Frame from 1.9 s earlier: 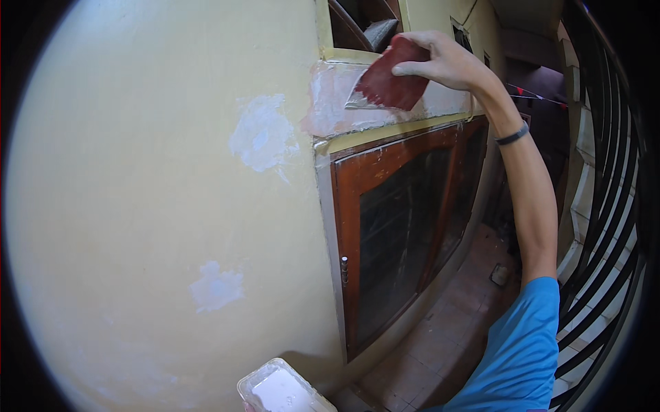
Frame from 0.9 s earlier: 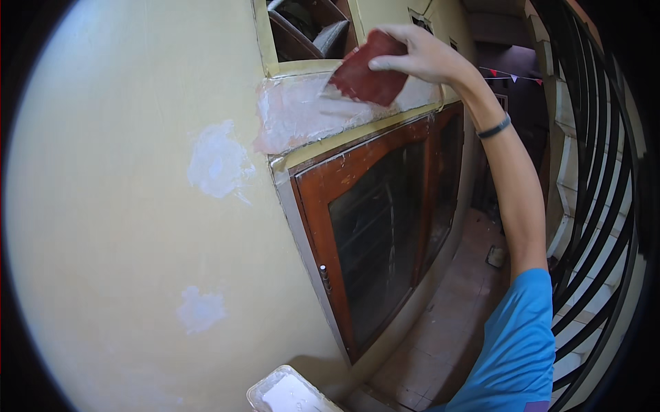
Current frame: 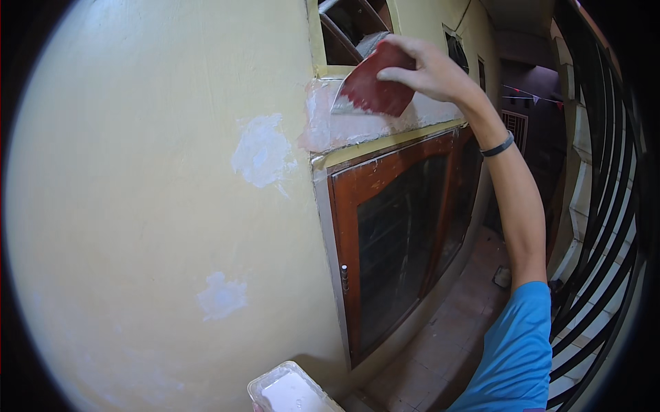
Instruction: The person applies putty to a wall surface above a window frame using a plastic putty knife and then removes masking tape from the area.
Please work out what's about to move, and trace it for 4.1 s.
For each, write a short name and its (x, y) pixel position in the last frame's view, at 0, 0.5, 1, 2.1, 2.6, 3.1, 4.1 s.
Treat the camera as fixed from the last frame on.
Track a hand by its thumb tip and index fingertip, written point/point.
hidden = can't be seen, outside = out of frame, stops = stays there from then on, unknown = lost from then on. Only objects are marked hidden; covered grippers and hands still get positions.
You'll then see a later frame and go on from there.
red plastic putty knife: (375, 84) (371, 63) (443, 83) (419, 90) (412, 78) (462, 342) (469, 407)
right hand: (381, 73)/(372, 48) (383, 56)/(377, 33) (451, 74)/(449, 58) (426, 87)/(424, 72) (420, 76)/(416, 56) (476, 346)/(476, 338) outside/(481, 406)

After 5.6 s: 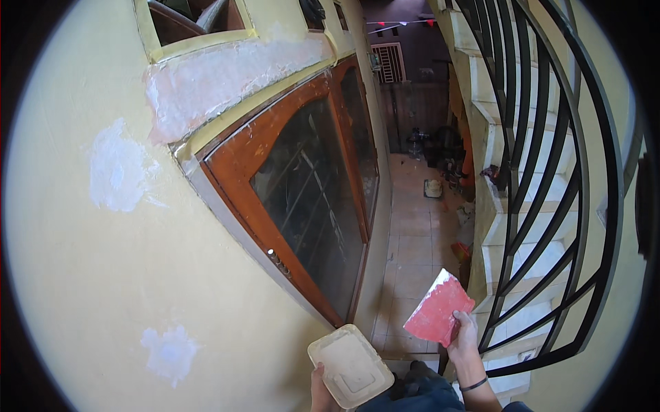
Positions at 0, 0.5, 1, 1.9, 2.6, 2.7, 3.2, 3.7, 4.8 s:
red plastic putty knife: (438, 309) (467, 307) (462, 327) (501, 316) (486, 293) (489, 300) (454, 324) (431, 314) (430, 321)
clear plastic tub of white putty: (351, 366) (350, 367) (390, 349) (429, 333) (410, 315) (406, 312) (412, 322) (417, 327) (405, 314)
left hand: (318, 364)/(337, 353) (319, 360)/(338, 351) (357, 336)/(362, 323) (403, 316)/(408, 304) (383, 308)/(384, 294) (380, 312)/(378, 296) (391, 336)/(389, 316) (403, 340)/(399, 319) (401, 337)/(396, 318)
right hand: (456, 313)/(455, 301) (485, 309)/(482, 300) (449, 298)/(443, 313) (495, 289)/(510, 286) (507, 298)/(505, 290) (502, 297)/(506, 285) (460, 310)/(469, 296) (435, 300)/(446, 293) (429, 302)/(438, 300)

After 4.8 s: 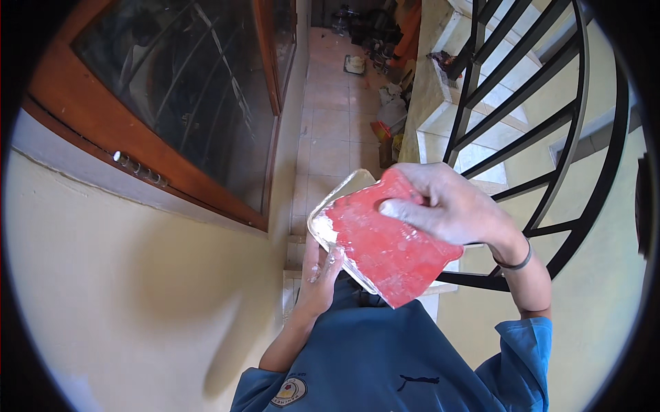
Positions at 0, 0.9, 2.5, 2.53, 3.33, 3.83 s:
red plastic putty knife: (387, 239) (381, 181) (388, 144) (361, 142) (398, 157) (415, 180)
clear plastic tub of white putty: (338, 214) (315, 187) (354, 109) (361, 109) (443, 144) (431, 160)
dark putty-stained plastic stool: hidden hidden (312, 301) (312, 301) (312, 301) (300, 296)
small reddish-brown sandpaper piece: hidden hidden (376, 303) (376, 303) (295, 314) (315, 351)
left hand: (337, 248)/(326, 218) (297, 194)/(297, 182) (343, 108)/(348, 115) (347, 110)/(353, 120) (433, 112)/(439, 144) (407, 112)/(404, 133)
right hand: (386, 211)/(396, 206) (398, 166)/(390, 154) (401, 164)/(405, 168) (408, 176)/(407, 178) (299, 303)/(280, 316) (299, 321)/(279, 340)

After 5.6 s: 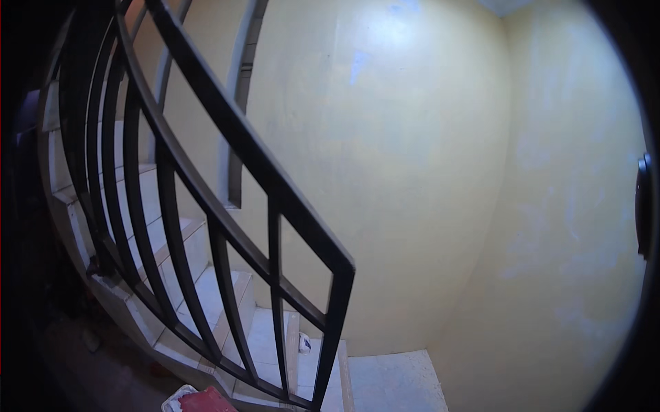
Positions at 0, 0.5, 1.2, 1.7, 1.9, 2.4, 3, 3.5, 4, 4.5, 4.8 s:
red plastic putty knife: hidden hidden (149, 399) (135, 398) (128, 389) (127, 372) (122, 374) (118, 365) (139, 366) (145, 377) (145, 385)
clear plastic tub of white putty: hidden hidden (128, 405) (118, 400) (111, 387) (113, 366) (116, 359) (116, 350) (139, 356) (148, 365) (153, 375)

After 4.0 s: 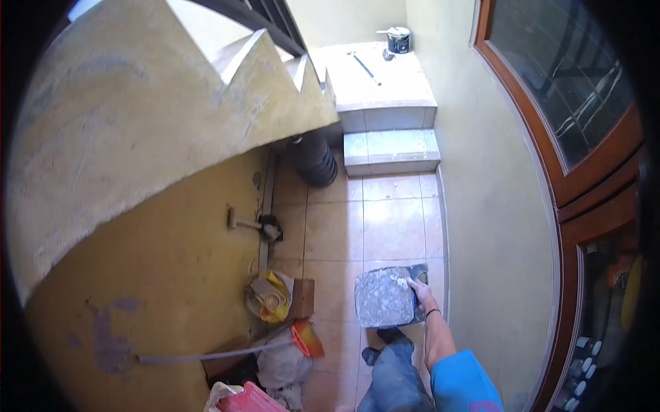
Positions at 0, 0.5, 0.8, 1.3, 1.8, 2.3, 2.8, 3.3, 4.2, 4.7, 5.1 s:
red plastic putty knife: (251, 401) (270, 388) (291, 391) (267, 334) (252, 309) (288, 334) hidden hidden (385, 383) (409, 319) (466, 203)
clear plastic tub of white putty: (222, 398) (234, 378) (243, 364) (223, 303) (222, 277) (271, 302) hidden hidden (297, 351) (273, 278) (379, 154)
dark putty-stained plastic stool: (389, 297) (395, 280) (407, 293) stops
left hand: outside (231, 411)/(239, 400) (232, 385)/(243, 370) (202, 335)/(231, 306) (197, 304)/(227, 279) (282, 341)/(315, 315) (417, 399)/(434, 376) (438, 406)/(453, 387) (260, 353)/(325, 330) (229, 302)/(309, 274) (360, 164)/(411, 159)
right hand: (408, 281)/(412, 279) (417, 270)/(421, 268) (424, 338)/(432, 335) outside outside outside outside outside outside/(476, 410) (472, 410)/(484, 397) (473, 400)/(484, 388)

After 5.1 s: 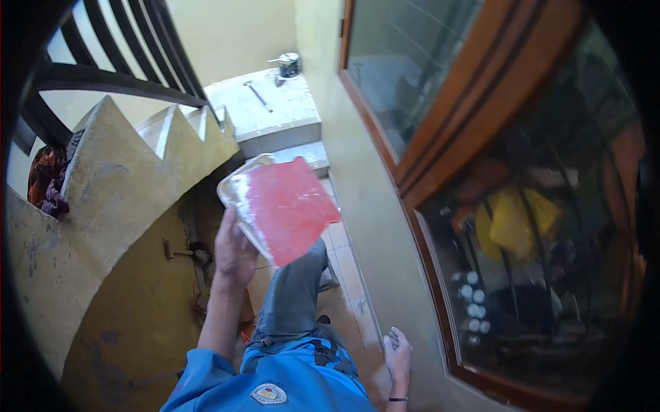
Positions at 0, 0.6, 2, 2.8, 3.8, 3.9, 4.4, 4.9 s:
red plastic putty knife: (284, 209) (306, 73) hidden hidden hidden hidden hidden hidden
clear plastic tub of white putty: (239, 199) (266, 65) outside hidden hidden hidden outside outside
left hand: (231, 205)/(255, 196) (252, 63)/(265, 70) outside unknown
right hand: (387, 337)/(394, 328) (349, 48)/(358, 56) unknown

